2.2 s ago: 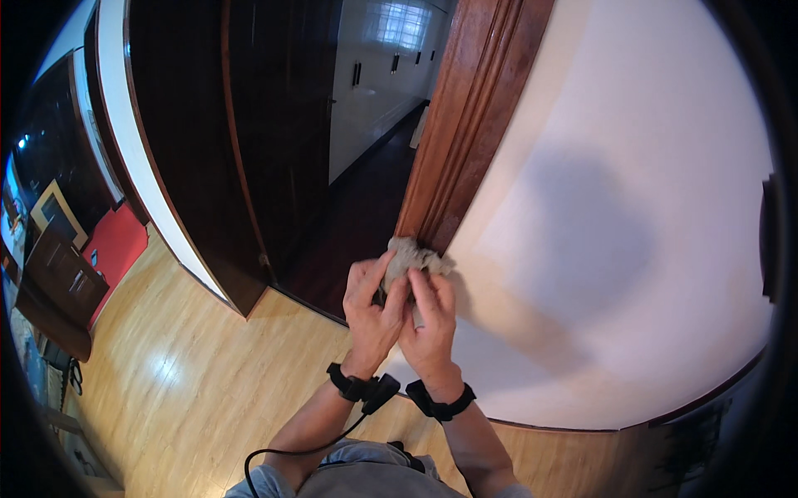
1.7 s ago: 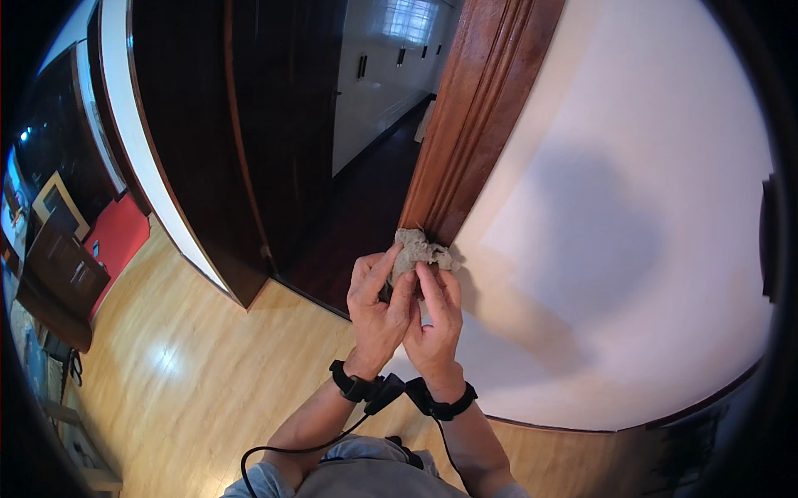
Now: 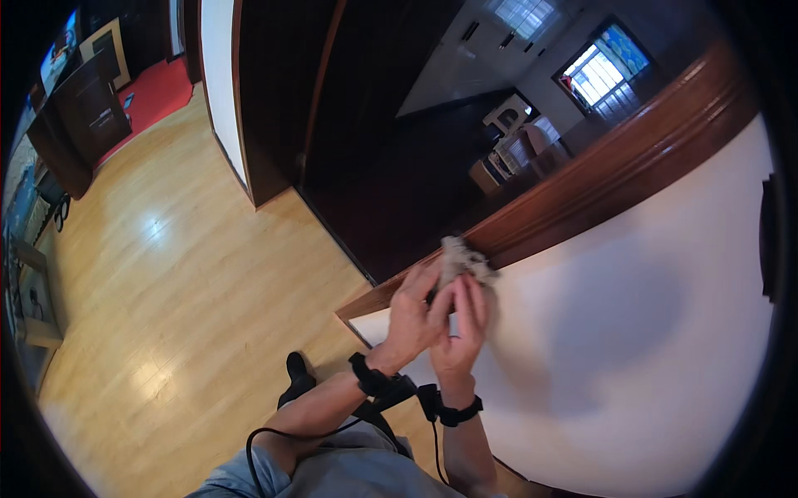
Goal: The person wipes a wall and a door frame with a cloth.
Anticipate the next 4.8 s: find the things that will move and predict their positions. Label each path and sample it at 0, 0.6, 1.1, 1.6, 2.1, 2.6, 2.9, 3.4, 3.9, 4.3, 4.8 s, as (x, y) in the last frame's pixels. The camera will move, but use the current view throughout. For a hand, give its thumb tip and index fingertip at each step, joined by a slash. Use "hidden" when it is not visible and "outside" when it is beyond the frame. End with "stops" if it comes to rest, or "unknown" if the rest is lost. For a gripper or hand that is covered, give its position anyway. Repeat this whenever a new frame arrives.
gray cleaning cloth: (464, 263) (456, 254) (416, 276) (399, 288) (407, 287) (409, 274) (383, 289) (384, 297) (389, 289) (393, 280) (379, 290)
left hand: (446, 288)/(445, 258) (443, 278)/(432, 244) (415, 287)/(407, 265) (398, 296)/(394, 281) (402, 297)/(397, 283) (404, 288)/(397, 269) (386, 298)/(379, 287) (382, 305)/(379, 295) (385, 300)/(379, 284) (387, 291)/(382, 270) (378, 298)/(380, 289)
right hand: (441, 305)/(454, 278) (442, 298)/(454, 270) (420, 312)/(419, 286) (401, 315)/(400, 293) (407, 319)/(407, 296) (411, 312)/(410, 285) (392, 319)/(388, 294) (381, 326)/(384, 302) (385, 325)/(389, 296) (388, 321)/(391, 287) (380, 321)/(381, 293)

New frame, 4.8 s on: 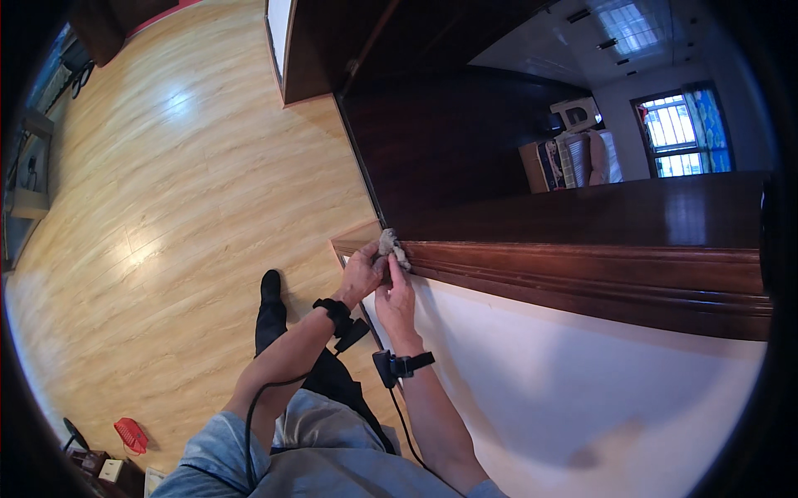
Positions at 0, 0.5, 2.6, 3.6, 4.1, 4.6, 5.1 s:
gray cleaning cloth: (393, 247) (404, 248) (527, 302) (618, 302) hidden hidden hidden
left hand: (388, 256)/(394, 246) (399, 260)/(406, 233) (503, 311)/(524, 259) (574, 328)/(600, 260) (505, 279)/(518, 284) (551, 296)/(554, 302) (604, 303)/(594, 322)
right hand: (381, 284)/(393, 252) (396, 291)/(406, 258) (481, 326)/(520, 309) (569, 313)/(632, 293) unknown

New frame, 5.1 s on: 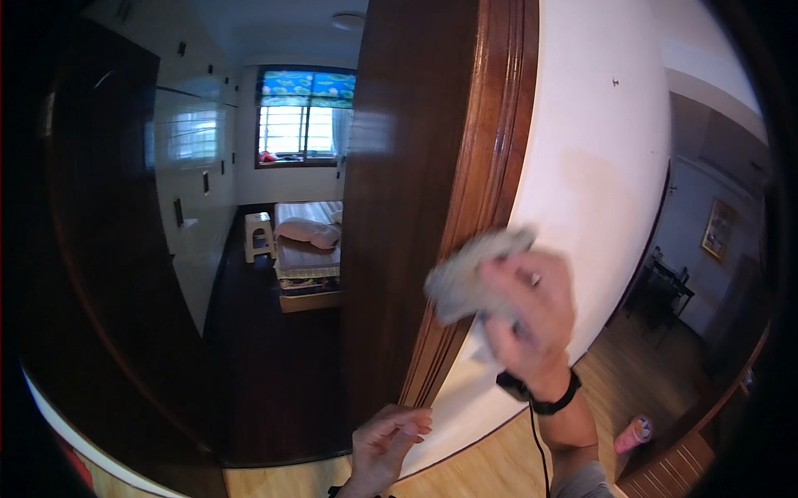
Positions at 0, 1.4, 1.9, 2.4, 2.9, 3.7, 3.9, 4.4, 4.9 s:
gray cleaning cloth: (474, 274) (438, 172) (430, 181) (414, 237) (394, 257) (424, 111) (385, 213) (380, 169) (377, 135)
left hand: (415, 424)/(426, 413) (404, 424)/(425, 432) (360, 369)/(379, 385) (356, 354)/(371, 373) (369, 341)/(388, 360) (368, 310)/(395, 315) (362, 301)/(392, 290) (357, 301)/(390, 292) (354, 297)/(383, 290)
right hand: (500, 304)/(486, 268) (449, 230)/(434, 175) (445, 233)/(420, 179) (410, 279)/(396, 244) (382, 293)/(377, 260) (439, 159)/(415, 105) (380, 252)/(371, 220) (383, 204)/(369, 176) (387, 165)/(370, 136)

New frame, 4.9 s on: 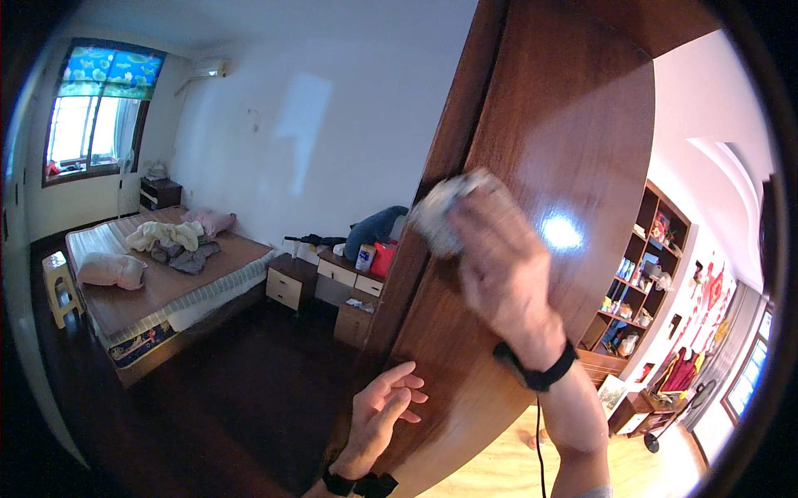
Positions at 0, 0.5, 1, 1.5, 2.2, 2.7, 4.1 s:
gray cleaning cloth: (451, 212) (443, 174) (395, 280) (386, 336) (440, 268) (443, 313) (450, 393)
left hand: (409, 389)/(411, 365) (401, 395)/(411, 377) (379, 398)/(391, 387) (375, 402)/(388, 397) (378, 404)/(385, 394) (392, 407)/(400, 398) (416, 423)/(424, 412)
right hand: (473, 253)/(457, 218) (467, 214)/(446, 180) (410, 314)/(390, 285) (397, 366)/(383, 346) (447, 312)/(443, 277) (449, 352)/(442, 321) (454, 413)/(446, 398)

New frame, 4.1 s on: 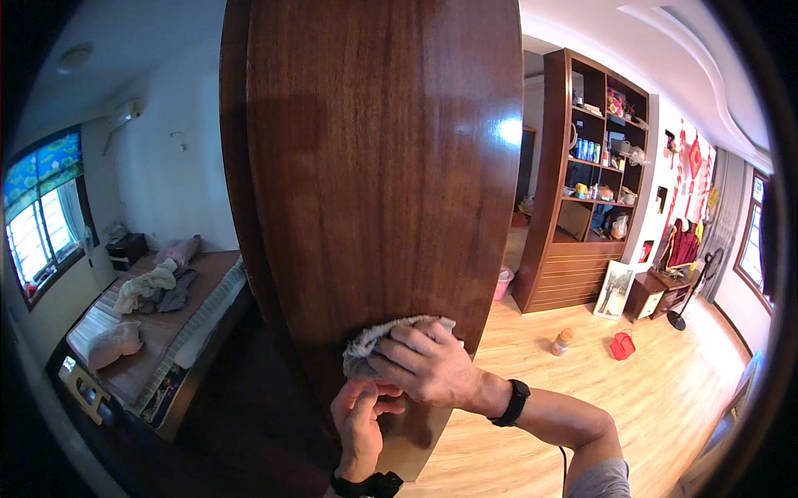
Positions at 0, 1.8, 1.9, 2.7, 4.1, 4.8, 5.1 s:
gray cleaning cloth: (384, 345) (413, 370) (413, 361) (408, 325) (377, 386) (342, 373) (331, 342)
left hand: (368, 384)/(378, 369) (415, 403)/(423, 398) (412, 398)/(420, 391) (403, 386)/(384, 349) (372, 394)/(360, 381) (335, 396)/(322, 372) (320, 377)/(307, 352)
right hand: (399, 366)/(379, 352) (420, 395)/(416, 369) (419, 389)/(416, 362) (405, 375)/(420, 329) (370, 414)/(376, 389) (342, 406)/(349, 371) (329, 386)/(341, 346)

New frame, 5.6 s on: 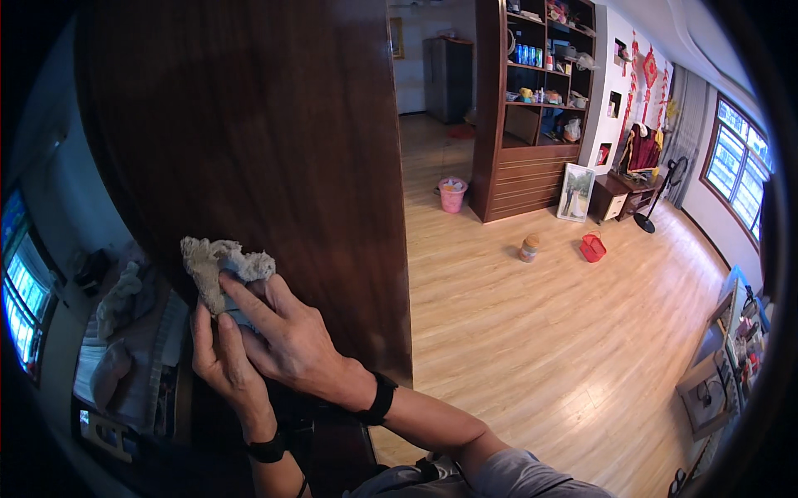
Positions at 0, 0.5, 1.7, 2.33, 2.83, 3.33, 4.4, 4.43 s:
gray cleaning cloth: (224, 274) (211, 283) (179, 283) (173, 274) (178, 297) (194, 328) (225, 350) (233, 349)
left hand: (225, 321)/(213, 293) (218, 329)/(206, 302) (191, 336)/(182, 316) (187, 332)/(166, 312) (216, 343)/(186, 321) (218, 356)/(213, 343) (252, 350)/(246, 339) (254, 350)/(247, 339)
right hand: (244, 330)/(235, 278) (231, 337)/(220, 294) (208, 337)/(201, 299) (194, 325)/(185, 286) (202, 336)/(192, 301) (217, 362)/(208, 341) (248, 374)/(248, 363) (252, 377)/(254, 367)

